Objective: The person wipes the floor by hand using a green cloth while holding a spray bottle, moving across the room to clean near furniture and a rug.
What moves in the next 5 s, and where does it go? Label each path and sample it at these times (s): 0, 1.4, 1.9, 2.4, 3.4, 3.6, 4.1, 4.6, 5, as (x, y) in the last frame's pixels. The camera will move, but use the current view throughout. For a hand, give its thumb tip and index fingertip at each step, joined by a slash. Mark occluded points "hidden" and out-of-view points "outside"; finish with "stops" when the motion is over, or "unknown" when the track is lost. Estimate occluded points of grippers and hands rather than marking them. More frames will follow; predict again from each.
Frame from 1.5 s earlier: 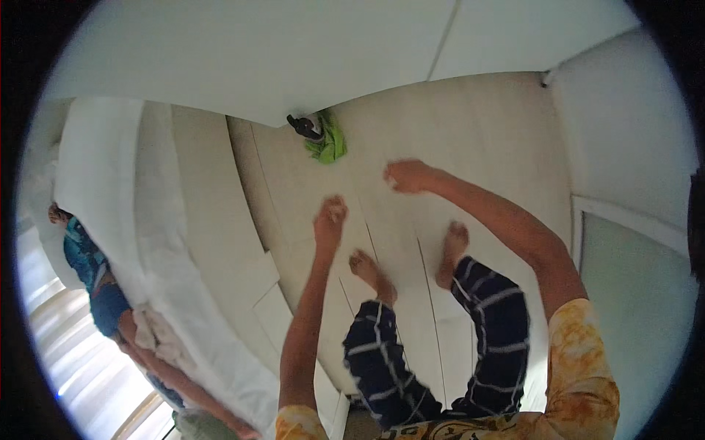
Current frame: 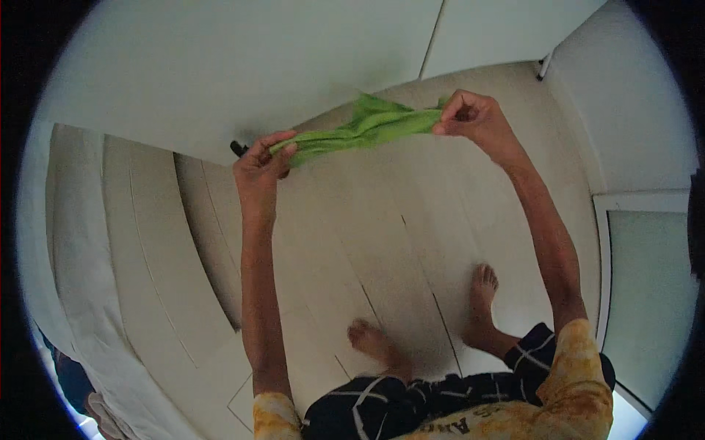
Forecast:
green cloth: (369, 126) (443, 207) (450, 212) (448, 213) (360, 151) (254, 222) (239, 229) (321, 221) (335, 221)
dark spray bottle: (239, 148) (252, 148) (278, 186) (327, 230) (242, 309) (242, 326) (241, 340) (247, 293) (319, 252)
left hand: (284, 143)/(280, 132) (287, 145)/(241, 136) (298, 166)/(282, 150) (345, 198)/(329, 185) (253, 307)/(234, 303) (263, 323)/(237, 328) (261, 333)/(236, 340) (283, 285)/(254, 279) (325, 256)/(288, 242)
right hand: (439, 118)/(445, 112) (440, 206)/(436, 183) (446, 209)/(442, 186) (444, 208)/(442, 185) (332, 165)/(355, 131) (239, 235)/(232, 214) (225, 245)/(222, 237) (339, 235)/(328, 215) (351, 238)/(337, 219)

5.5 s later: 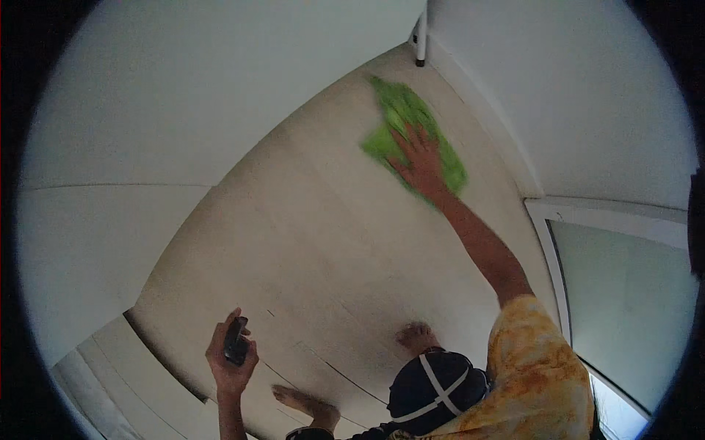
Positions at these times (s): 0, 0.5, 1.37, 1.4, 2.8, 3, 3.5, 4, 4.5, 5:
green cloth: (412, 137) (454, 124) (316, 338) (330, 323) (243, 352) (257, 405) (309, 295) (405, 370) (490, 316) (463, 221)
dark spray bottle: (236, 342) (312, 338) (289, 425) (285, 428) outside outside outside outside (434, 343) (405, 378)
left hand: (252, 342)/(234, 311) (328, 329)/(306, 296) (286, 408)/(250, 401) (282, 415)/(248, 410) outside outside outside outside (450, 338)/(439, 320) (422, 362)/(383, 353)
right hand: (397, 165)/(403, 135) (436, 132)/(445, 100) (318, 350)/(304, 333) (333, 337)/(320, 317) (238, 365)/(223, 352) (275, 417)/(257, 411) (320, 313)/(305, 288) (407, 377)/(390, 368) (472, 343)/(478, 323) (438, 217)/(455, 184)

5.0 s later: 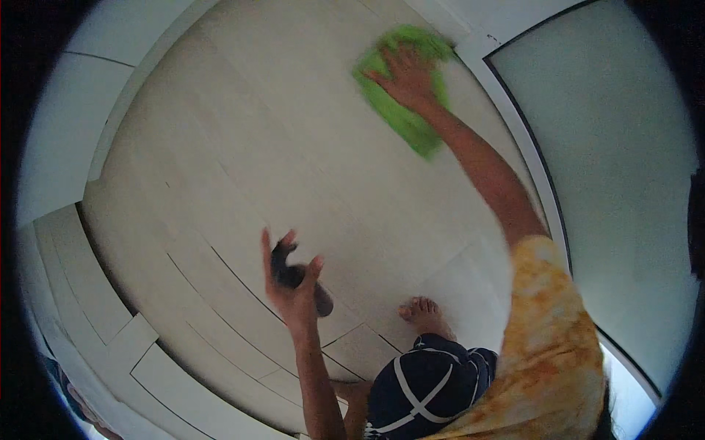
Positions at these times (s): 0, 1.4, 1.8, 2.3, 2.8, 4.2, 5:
green cloth: (404, 86) (222, 146) (335, 336) (207, 302) (227, 290) (272, 366) (248, 317)
dark spray bottle: (302, 282) (291, 392) (296, 382) (336, 405) (356, 424) (383, 423) (351, 417)
left hand: (330, 257)/(267, 229) (283, 370)/(257, 370) (280, 371)/(265, 374) (319, 397)/(314, 405) (345, 427)/(349, 438) (371, 420)/(372, 429) (333, 407)/(327, 418)
right hand: (366, 78)/(385, 44) (215, 196)/(200, 166) (337, 350)/(319, 348) (224, 318)/(205, 313) (233, 298)/(214, 293) (288, 371)/(275, 377) (262, 309)/(250, 316)

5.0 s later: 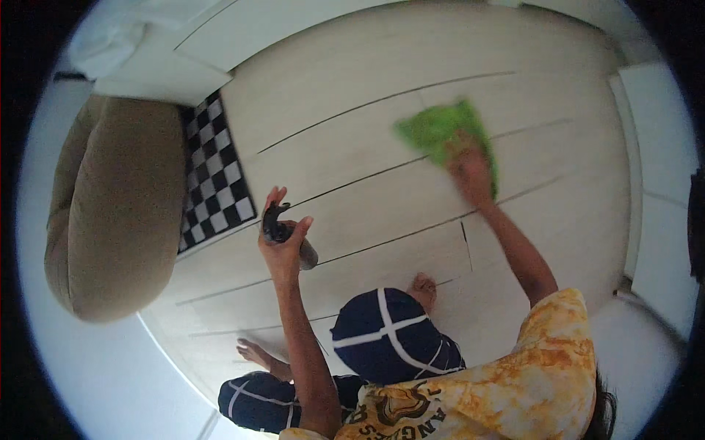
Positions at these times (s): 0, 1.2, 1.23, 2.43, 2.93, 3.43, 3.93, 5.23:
green cloth: (452, 141) (504, 337) (517, 339) (402, 365) (450, 368) (527, 320) (427, 311) (199, 293)
dark spray bottle: (291, 239) (350, 305) (355, 307) (315, 297) (320, 296) (287, 343) (248, 326) (199, 352)
left hand: (316, 217)/(281, 188) (378, 318)/(391, 283) (377, 319)/(390, 283) (328, 292)/(303, 271) (330, 286)/(317, 265) (300, 332)/(264, 309) (261, 315)/(237, 289) (190, 340)/(181, 339)
right hand: (455, 167)/(453, 147) (514, 332)/(525, 337) (525, 325)/(535, 330) (385, 369)/(395, 361) (435, 363)/(454, 367) (528, 296)/(546, 301) (412, 319)/(422, 308) (193, 312)/(184, 302)

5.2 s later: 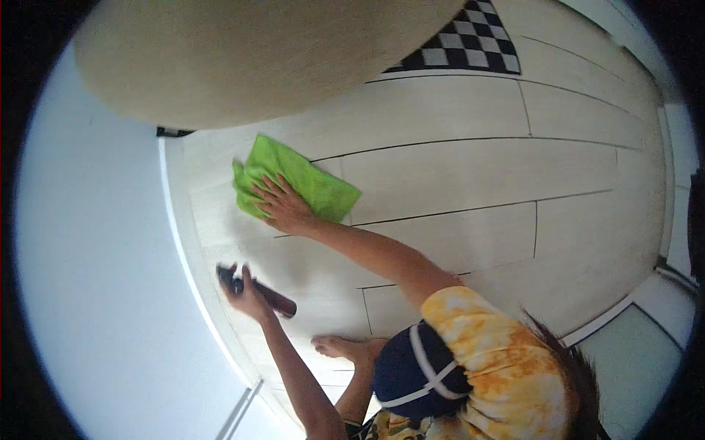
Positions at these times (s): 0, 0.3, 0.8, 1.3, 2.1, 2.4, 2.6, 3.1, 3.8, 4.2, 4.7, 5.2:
green cloth: (291, 185) (462, 171) (287, 157) (299, 235) (334, 230) (558, 225) (576, 301) (343, 254) (535, 318) (520, 309) (290, 373) (430, 154)
dark spray bottle: (258, 291) (221, 290) (223, 370) (196, 335) (252, 350) (322, 338) (352, 358) (327, 399) (362, 371) (330, 392) (258, 410) (263, 410)
left hand: (246, 267)/(223, 266) (220, 257)/(196, 255) (218, 360)/(201, 355) (190, 330)/(179, 311) (254, 339)/(225, 310) (342, 324)/(324, 293) (372, 346)/(357, 317) (332, 384)/(305, 366) (387, 361)/(370, 335) (340, 377)/(315, 361) (244, 402)/(233, 403) (262, 400)/(249, 408)
right hand: (263, 219)/(252, 199) (450, 189)/(460, 168) (243, 165)/(261, 132) (298, 261)/(295, 237) (325, 256)/(318, 225) (546, 221)/(558, 211) (573, 291)/(580, 288) (328, 273)/(321, 259) (528, 303)/(543, 302) (502, 296)/(525, 289) (300, 382)/(286, 375) (412, 147)/(419, 126)

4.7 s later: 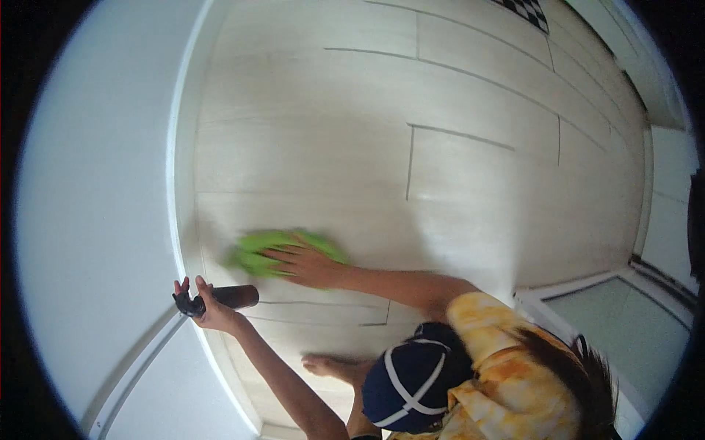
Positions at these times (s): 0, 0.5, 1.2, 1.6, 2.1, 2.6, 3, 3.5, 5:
green cloth: (282, 253) (506, 63) (408, 168) (548, 208) (484, 294) (344, 235) (403, 288) (370, 263) (265, 401)
dark spray bottle: (218, 299) (225, 304) (235, 366) (261, 382) (337, 333) (300, 414) outside outside outside
left hand: (202, 275)/(181, 279) (229, 284)/(202, 298) (216, 358)/(176, 366) (258, 374)/(210, 366) (353, 321)/(320, 295) (313, 398)/(285, 384) outside outside outside
right hand: (292, 272)/(276, 256) (495, 51)/(502, 41) (395, 199)/(384, 176) (536, 194)/(551, 188) (467, 295)/(487, 277) (333, 242)/(336, 219) (397, 306)/(392, 289) (344, 265)/(347, 237) (278, 419)/(266, 411)

